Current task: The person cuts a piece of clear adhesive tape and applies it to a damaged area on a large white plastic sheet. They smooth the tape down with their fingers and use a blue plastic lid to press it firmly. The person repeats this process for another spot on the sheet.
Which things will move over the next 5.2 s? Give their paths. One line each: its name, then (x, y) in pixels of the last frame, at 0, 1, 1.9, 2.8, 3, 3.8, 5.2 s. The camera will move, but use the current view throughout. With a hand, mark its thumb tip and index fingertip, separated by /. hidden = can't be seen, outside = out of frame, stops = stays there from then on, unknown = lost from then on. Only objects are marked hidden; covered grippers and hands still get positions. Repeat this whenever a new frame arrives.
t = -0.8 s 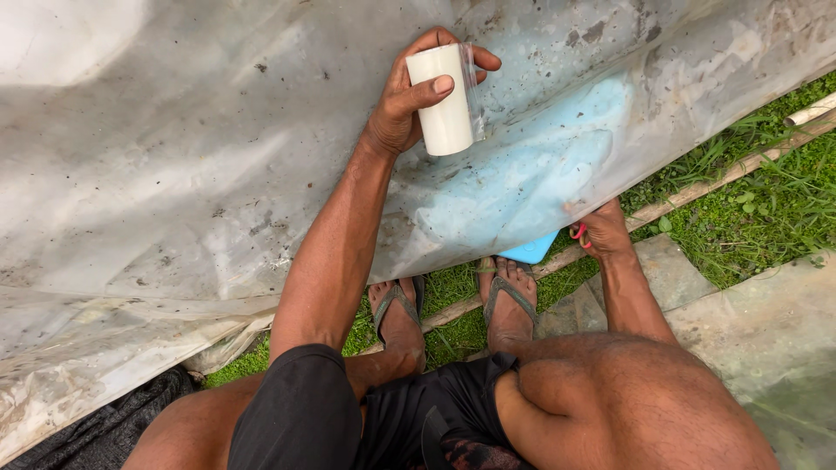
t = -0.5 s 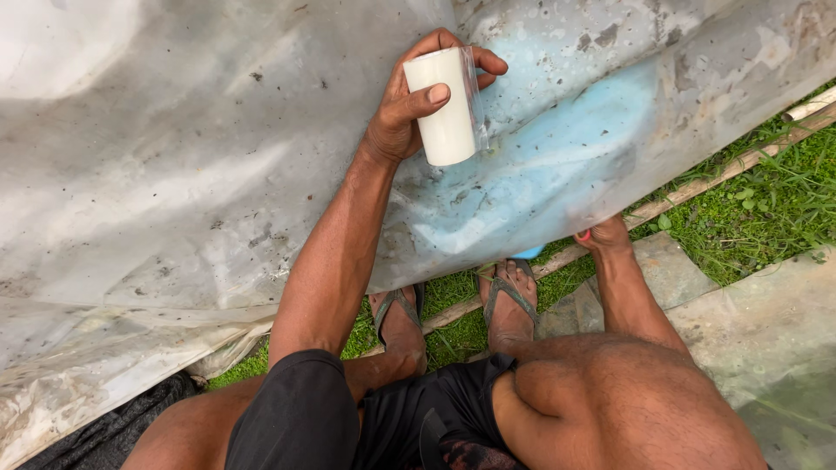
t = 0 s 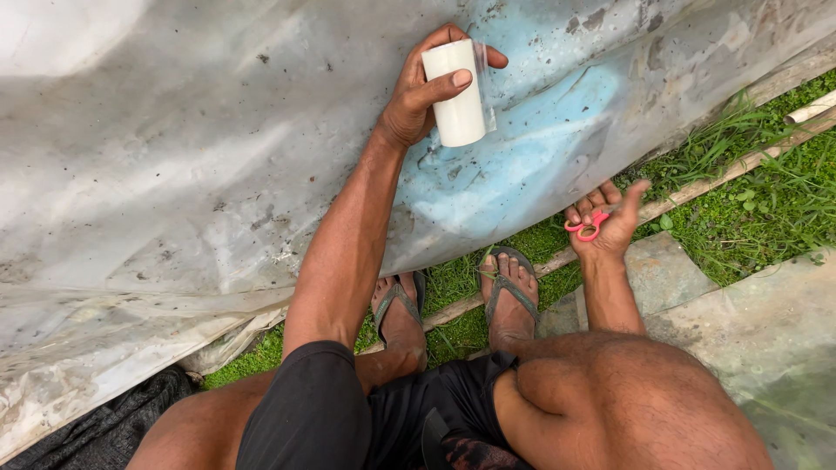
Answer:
roll of clear tape: (455, 93) (420, 107) (389, 127) (391, 126) (385, 127) stops
pink-handled scissors: (594, 221) (517, 169) (534, 131) hidden hidden hidden hidden
left hand: (463, 85)/(471, 59) (421, 96)/(436, 72) (393, 119)/(399, 95) (391, 118)/(407, 79) (385, 116)/(401, 78) (381, 112)/(396, 72) (378, 116)/(392, 77)
right hand: (611, 174)/(590, 169) (503, 135)/(487, 134) (529, 90)/(511, 77) (481, 166)/(451, 119) (476, 163)/(454, 110) (482, 155)/(482, 84) (487, 194)/(463, 138)

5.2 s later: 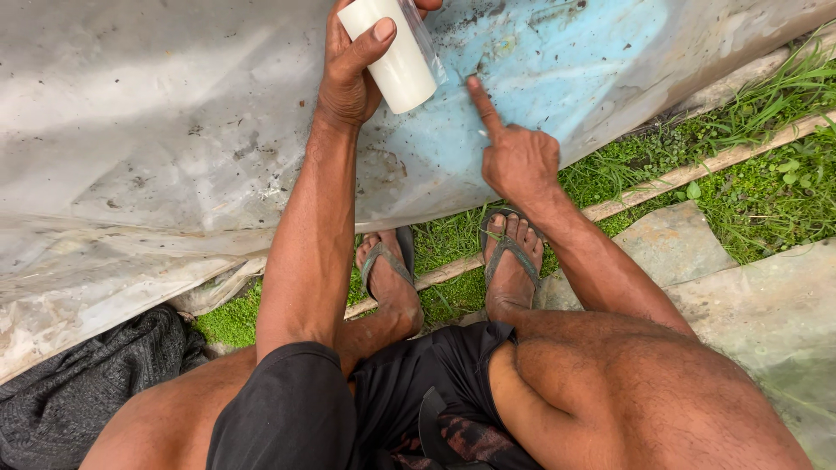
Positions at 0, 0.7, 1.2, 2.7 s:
roll of clear tape: (388, 52) (418, 49) (429, 77) (446, 103)
left hand: (387, 35)/outside (422, 41)/outside (438, 68)/(447, 34) (451, 95)/(463, 62)
right hand: (501, 146)/(481, 78) (553, 105)/(546, 24) (570, 158)/(579, 152) (613, 284)/(603, 286)

